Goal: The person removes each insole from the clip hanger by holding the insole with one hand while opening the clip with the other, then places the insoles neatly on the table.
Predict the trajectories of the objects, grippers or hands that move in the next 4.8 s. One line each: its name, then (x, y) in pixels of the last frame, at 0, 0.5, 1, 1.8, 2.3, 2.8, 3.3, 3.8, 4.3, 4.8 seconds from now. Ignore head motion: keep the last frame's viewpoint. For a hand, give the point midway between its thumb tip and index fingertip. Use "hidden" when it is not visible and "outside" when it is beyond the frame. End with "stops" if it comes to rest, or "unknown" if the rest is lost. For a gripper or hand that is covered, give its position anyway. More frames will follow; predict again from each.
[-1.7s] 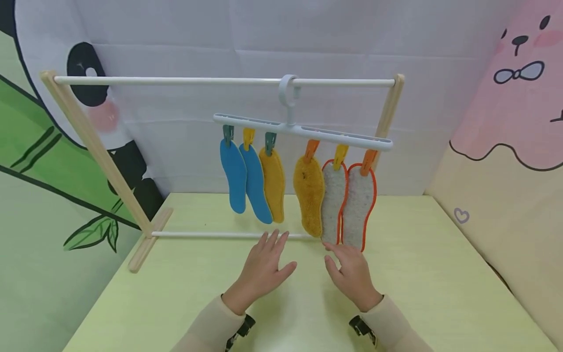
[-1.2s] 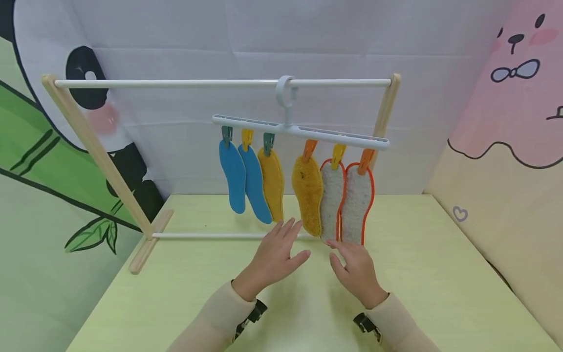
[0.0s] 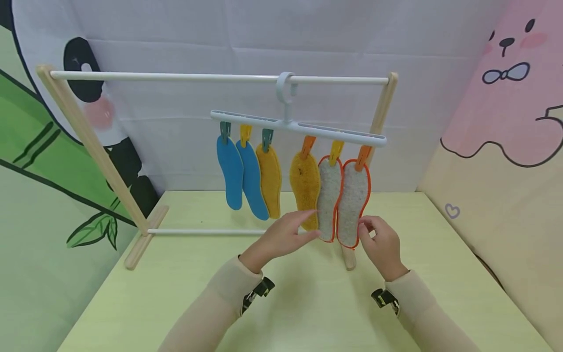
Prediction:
gray insole with orange trim: (353, 203) (353, 203) (353, 203) (351, 204) (351, 212) (348, 218) (345, 226) stops
left hand: (311, 221) (312, 213) (320, 203) (329, 196) (329, 192) (330, 186) (343, 174) (345, 170) (346, 178) (348, 179)
right hand: (353, 224) (353, 211) (359, 205) (352, 204) (352, 209) (350, 216) (349, 220) (348, 224) stops

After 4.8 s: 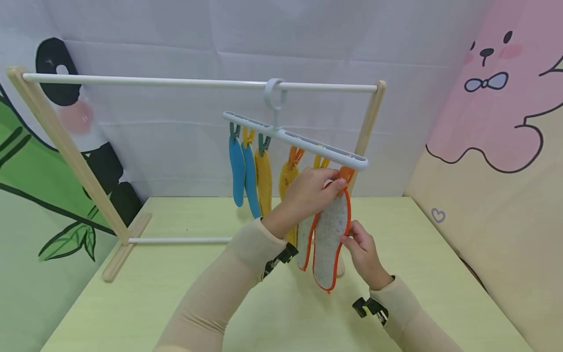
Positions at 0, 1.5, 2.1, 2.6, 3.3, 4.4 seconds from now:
gray insole with orange trim: (330, 237) (329, 246) (328, 243) (321, 239) (319, 242) (320, 244)
left hand: (334, 185) (334, 169) (339, 171) (336, 173) (334, 172) (339, 173)
right hand: (331, 233) (332, 234) (334, 224) (323, 224) stops

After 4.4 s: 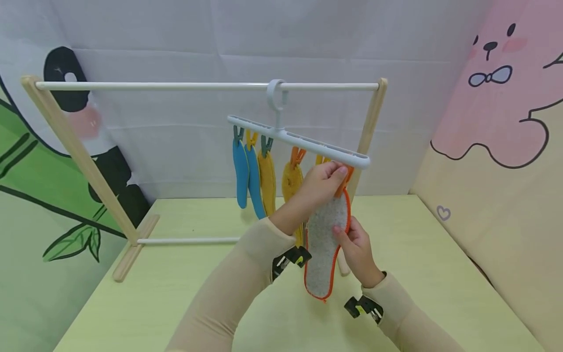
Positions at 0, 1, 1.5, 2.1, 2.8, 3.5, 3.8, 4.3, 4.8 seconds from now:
gray insole with orange trim: (324, 242) (324, 242) (327, 241) (325, 242) (327, 243) (330, 243) (331, 246) stops
right hand: (323, 222) (323, 223) (325, 225) (324, 224) (326, 226) (328, 228) (330, 228) stops

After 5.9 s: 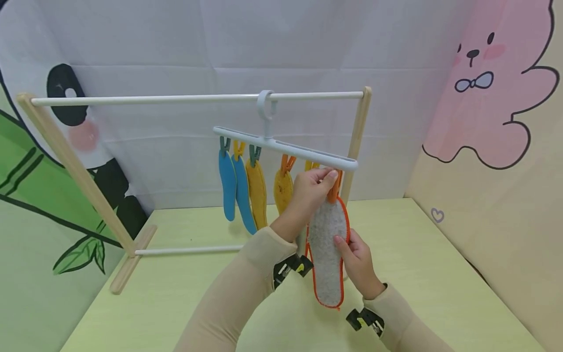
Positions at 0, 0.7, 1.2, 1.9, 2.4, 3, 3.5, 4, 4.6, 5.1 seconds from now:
gray insole with orange trim: (327, 251) (321, 246) (322, 244) (321, 241) (321, 245) (324, 247) (326, 247) stops

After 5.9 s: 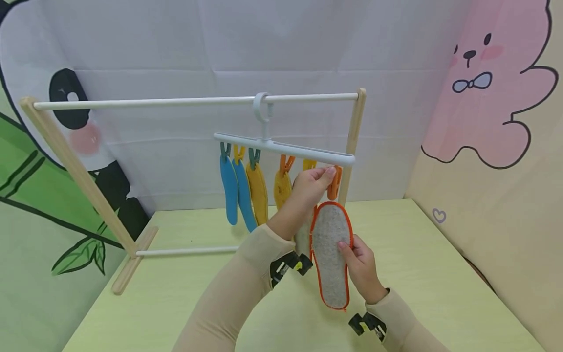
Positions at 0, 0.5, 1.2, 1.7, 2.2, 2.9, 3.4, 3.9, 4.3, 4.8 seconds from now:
gray insole with orange trim: (332, 255) (334, 255) (338, 254) (339, 256) (340, 258) (340, 259) (344, 265) (342, 267) (345, 267) (347, 266)

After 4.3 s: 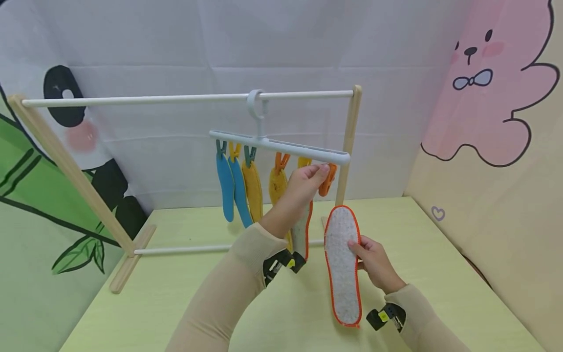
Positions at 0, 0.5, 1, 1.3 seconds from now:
right hand: (338, 240) (340, 243) (344, 243) (350, 241)

